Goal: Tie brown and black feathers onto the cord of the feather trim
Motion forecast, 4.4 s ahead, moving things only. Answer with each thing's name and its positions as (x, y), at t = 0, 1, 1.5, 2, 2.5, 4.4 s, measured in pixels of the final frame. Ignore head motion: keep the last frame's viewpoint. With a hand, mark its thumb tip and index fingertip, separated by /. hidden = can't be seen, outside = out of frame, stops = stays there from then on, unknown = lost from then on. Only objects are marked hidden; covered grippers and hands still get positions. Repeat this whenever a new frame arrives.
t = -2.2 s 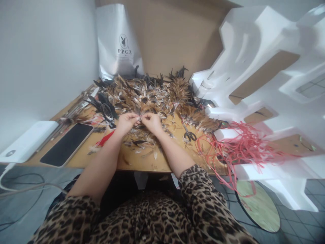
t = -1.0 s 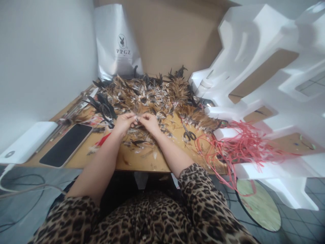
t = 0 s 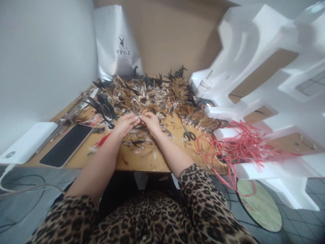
small bunch of brown feathers: (139, 112) (139, 111) (139, 112) (145, 106) (146, 106) (202, 116)
right hand: (139, 115)/(143, 117) (140, 115)/(142, 115) (140, 118)/(141, 119) (149, 108)/(149, 110) (149, 109)/(150, 108) (203, 118)/(207, 122)

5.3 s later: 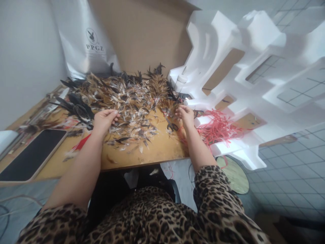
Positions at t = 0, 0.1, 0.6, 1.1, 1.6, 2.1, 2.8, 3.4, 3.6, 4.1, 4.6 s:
light tan feather: hidden hidden hidden hidden hidden hidden (120, 112) (120, 115) (120, 115) (120, 115) (106, 105)
left hand: (118, 112)/(119, 113) (118, 112)/(119, 113) (119, 113)/(119, 113) (119, 113)/(119, 113) (109, 108)/(110, 108) (104, 105)/(106, 108) (115, 110)/(114, 113) (120, 118)/(118, 118) (121, 120)/(119, 120) (121, 119)/(119, 120) (110, 111)/(109, 110)

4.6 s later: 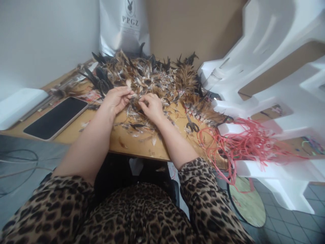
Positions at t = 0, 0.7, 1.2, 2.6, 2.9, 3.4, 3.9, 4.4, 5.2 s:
light tan feather: (129, 84) (138, 89) (139, 90) (136, 87) (133, 85) (136, 88) (136, 89) (137, 90) (142, 91)
left hand: (132, 91)/(131, 90) (139, 98)/(137, 97) (140, 99)/(138, 98) (138, 96)/(137, 96) (136, 93)/(134, 92) (138, 97)/(138, 96) (136, 98)/(137, 97) (137, 99)/(138, 98) (144, 100)/(143, 100)
right hand: (140, 102)/(140, 102) (145, 104)/(146, 104) (145, 106)/(146, 107) (145, 102)/(147, 103) (143, 114)/(143, 113) (149, 101)/(149, 103) (149, 98)/(149, 100) (149, 96)/(149, 97) (144, 93)/(146, 98)

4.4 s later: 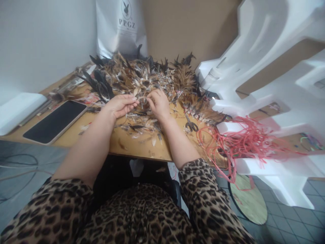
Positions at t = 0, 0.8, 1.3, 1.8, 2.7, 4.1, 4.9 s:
light tan feather: (136, 91) (141, 93) (140, 96) (132, 88) (138, 94) (141, 93) (142, 96)
slim black feather: hidden hidden hidden (141, 114) (147, 99) (150, 92) (147, 93)
left hand: (136, 101)/(136, 99) (143, 102)/(142, 102) (141, 104)/(141, 103) (134, 96)/(132, 95) (138, 102)/(137, 101) (142, 102)/(142, 102) (145, 106)/(144, 106)
right hand: (148, 97)/(147, 99) (142, 95)/(144, 99) (140, 98)/(141, 100) (146, 113)/(146, 114) (155, 99)/(157, 100) (144, 97)/(149, 103) (141, 99)/(146, 104)

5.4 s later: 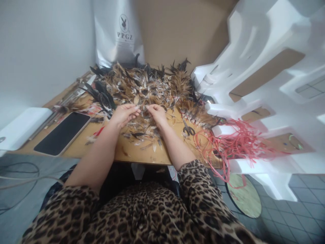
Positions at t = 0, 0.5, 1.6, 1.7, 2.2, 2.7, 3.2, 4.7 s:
light tan feather: (137, 100) (119, 92) (121, 93) (124, 94) (132, 97) (136, 100) (138, 101) (133, 98)
left hand: (139, 109)/(139, 109) (126, 99)/(125, 99) (127, 100)/(126, 101) (129, 101)/(128, 102) (136, 105)/(134, 105) (139, 108)/(139, 107) (140, 109)/(141, 109) (136, 107)/(136, 107)
right hand: (146, 106)/(148, 109) (141, 112)/(142, 113) (151, 105)/(144, 99) (154, 105)/(148, 98) (149, 115)/(150, 115) (141, 105)/(144, 106) (140, 106)/(142, 107) (144, 103)/(146, 104)

